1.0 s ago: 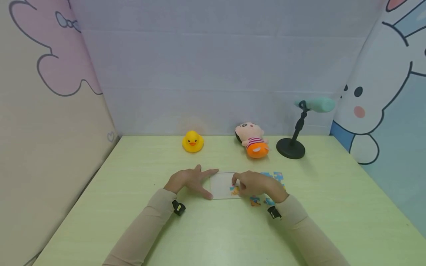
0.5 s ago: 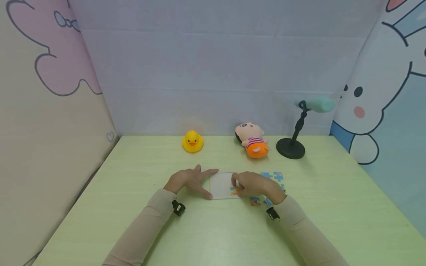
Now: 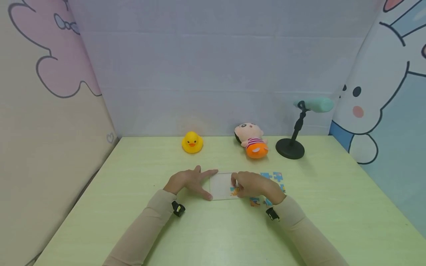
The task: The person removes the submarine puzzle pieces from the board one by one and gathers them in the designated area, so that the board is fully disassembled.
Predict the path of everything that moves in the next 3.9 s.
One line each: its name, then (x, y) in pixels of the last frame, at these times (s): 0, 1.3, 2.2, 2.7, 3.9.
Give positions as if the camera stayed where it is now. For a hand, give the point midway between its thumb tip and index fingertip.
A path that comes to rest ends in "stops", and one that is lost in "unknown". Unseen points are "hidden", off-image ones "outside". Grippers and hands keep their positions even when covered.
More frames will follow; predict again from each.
orange and blue puzzle piece: (235, 191) (237, 191) (256, 191) (268, 193) (286, 202)
right hand: (236, 190) (237, 186) (255, 184) (266, 188) (281, 197)

